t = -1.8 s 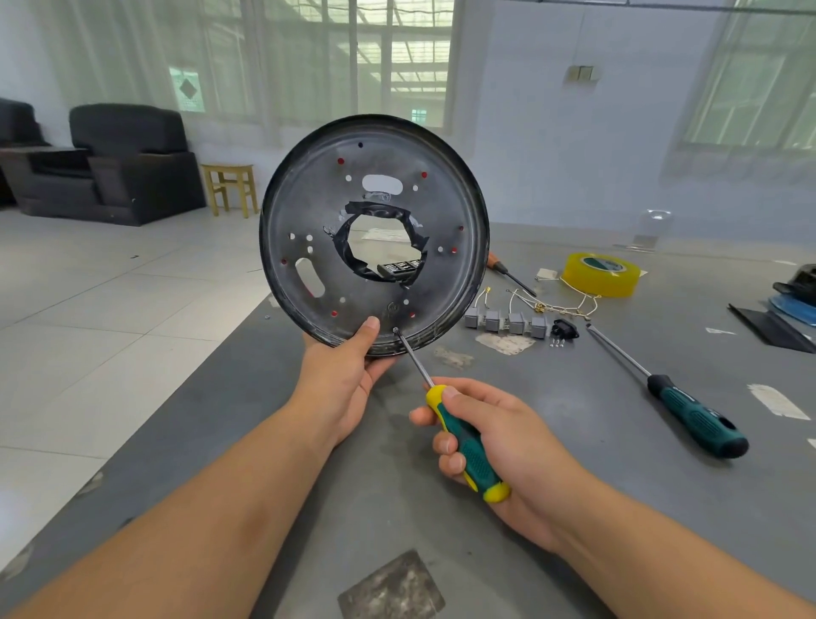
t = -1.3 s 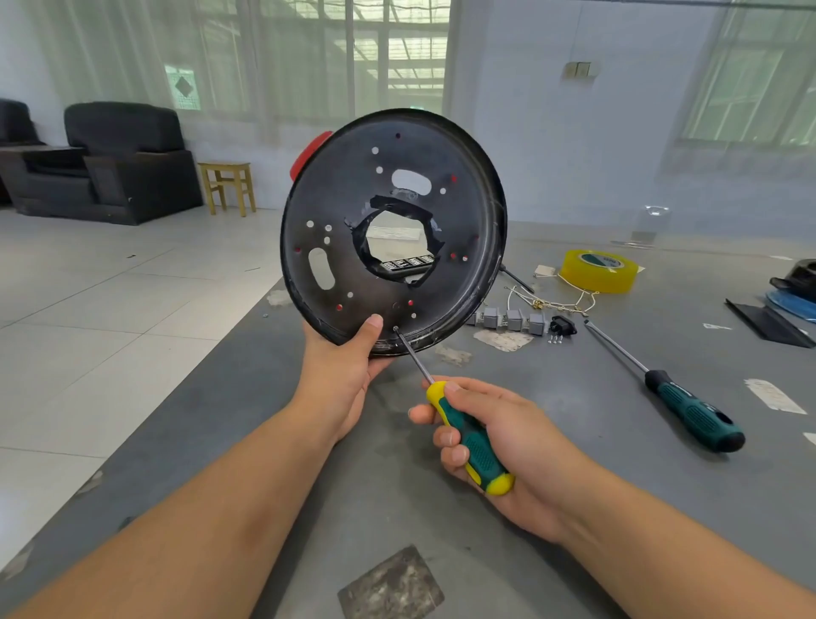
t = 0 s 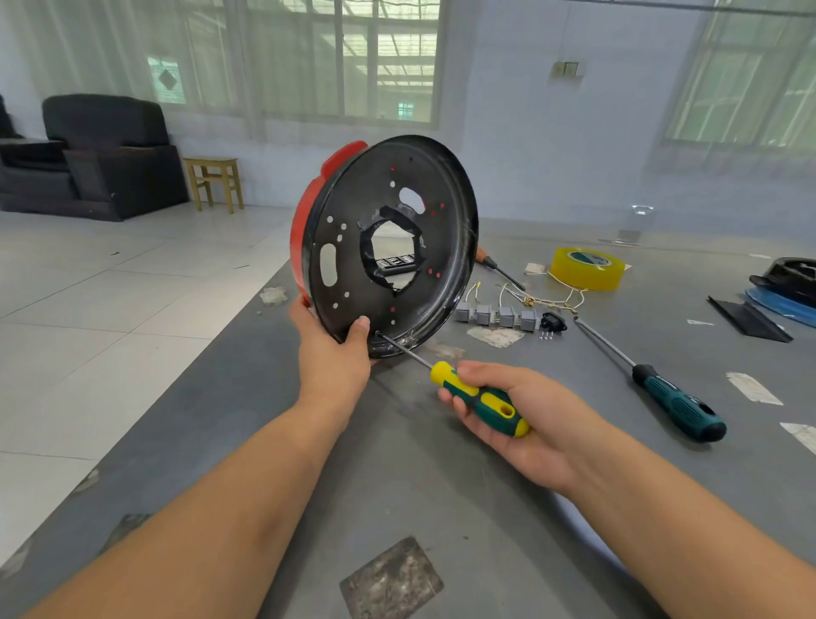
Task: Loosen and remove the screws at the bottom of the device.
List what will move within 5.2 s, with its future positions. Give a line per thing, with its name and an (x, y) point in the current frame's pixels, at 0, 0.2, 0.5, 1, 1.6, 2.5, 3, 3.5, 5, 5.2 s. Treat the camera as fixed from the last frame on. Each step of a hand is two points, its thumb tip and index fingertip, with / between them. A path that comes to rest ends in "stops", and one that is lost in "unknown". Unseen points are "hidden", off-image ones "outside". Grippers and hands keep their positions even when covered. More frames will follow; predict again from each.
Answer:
round black metal base plate: (390, 246) (404, 248) (414, 255) (382, 248) (376, 253) (378, 254) (375, 254) (375, 254) (368, 251) (367, 251)
red plastic ring housing: (310, 219) (322, 220) (335, 222) (296, 229) (287, 240) (288, 241) (286, 241) (285, 241) (278, 241) (277, 240)
yellow and green screwdriver: (462, 387) (462, 390) (459, 379) (466, 359) (467, 342) (474, 346) (475, 341) (474, 347) (510, 334) (602, 312)
left hand: (361, 321)/(326, 291) (363, 317)/(327, 290) (369, 319)/(335, 290) (358, 321)/(323, 303) (358, 324)/(325, 312) stops
right hand: (453, 376)/(447, 370) (465, 374)/(449, 384) (471, 375)/(474, 379) (489, 338)/(496, 329) (483, 352)/(510, 327) (503, 340)/(529, 308) (497, 347)/(523, 313) (512, 331)/(526, 315) (534, 352)/(546, 322) (610, 331)/(631, 305)

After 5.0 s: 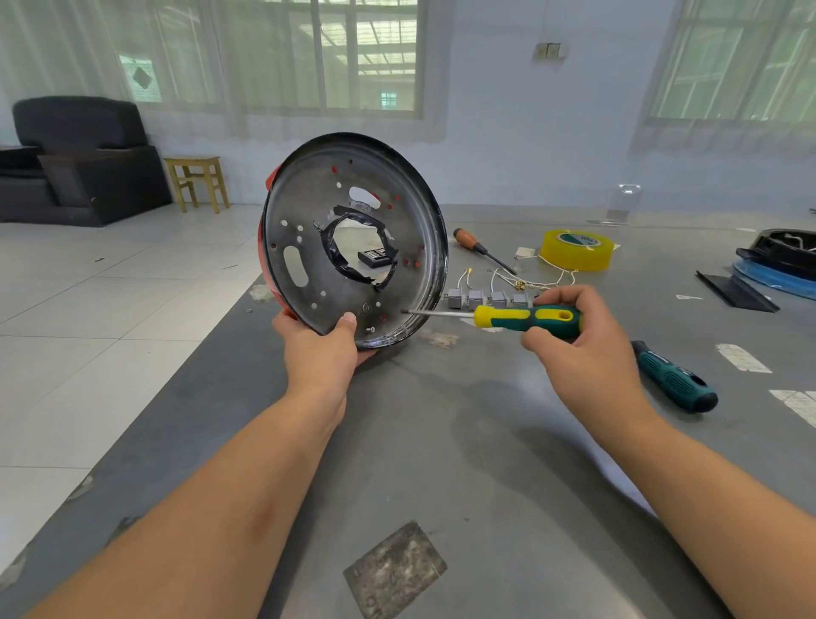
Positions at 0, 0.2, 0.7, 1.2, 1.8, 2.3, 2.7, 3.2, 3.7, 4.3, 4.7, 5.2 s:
round black metal base plate: (356, 241) (355, 241) (361, 241) (391, 245) (417, 244) (402, 246) (385, 243) (384, 243) (385, 241) (423, 231) (437, 345) (446, 383)
red plastic ring housing: (263, 235) (262, 234) (266, 236) (299, 227) (332, 222) (311, 226) (294, 230) (295, 229) (307, 178) (352, 186) (427, 298) (420, 347)
yellow and green screwdriver: (501, 316) (592, 290) (617, 329) (607, 340) (596, 352) stops
small silver screw: (370, 329) (369, 329) (372, 331) (389, 335) (419, 326) (447, 317) (510, 317) hidden hidden hidden hidden hidden
left hand: (347, 315)/(314, 304) (348, 316)/(314, 304) (352, 315)/(316, 302) (366, 314)/(331, 297) (382, 316)/(348, 297) (371, 314)/(339, 293) (365, 312)/(334, 300) (366, 310)/(335, 298) (367, 309)/(335, 298) (367, 290)/(332, 258) (325, 382)/(338, 296) (403, 428)/(372, 363)
right hand: (526, 334)/(537, 303) (600, 309)/(621, 282) (615, 344)/(640, 328) (510, 353)/(529, 336) (399, 332)/(410, 347) (448, 324)/(451, 322) (510, 330)/(512, 315) (526, 307)/(520, 306) (519, 315)/(520, 312) (495, 298)/(480, 295) (548, 287)/(493, 299) (527, 340)/(516, 373)

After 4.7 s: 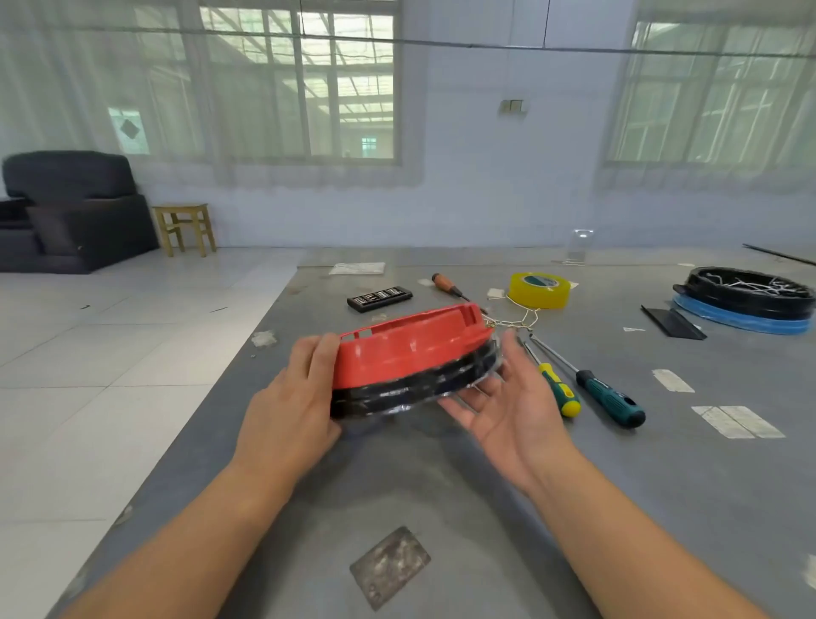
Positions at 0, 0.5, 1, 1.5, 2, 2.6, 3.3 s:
round black metal base plate: (416, 383) (424, 412) (428, 412) (434, 415) (434, 415) (438, 412) (466, 422)
red plastic ring housing: (408, 345) (404, 384) (317, 325) (270, 371) (286, 390) (284, 391) (277, 427)
left hand: (327, 417)/(337, 345) (393, 450)/(366, 399) (279, 351)/(276, 353) (216, 373)/(239, 386) (268, 401)/(238, 364) (311, 415)/(306, 429) (377, 420)/(355, 428)
right hand: (499, 334)/(460, 342) (490, 374)/(484, 402) (493, 396)/(510, 399) (326, 432)/(333, 389) (337, 426)/(330, 417) (399, 462)/(429, 401) (422, 478)/(438, 409)

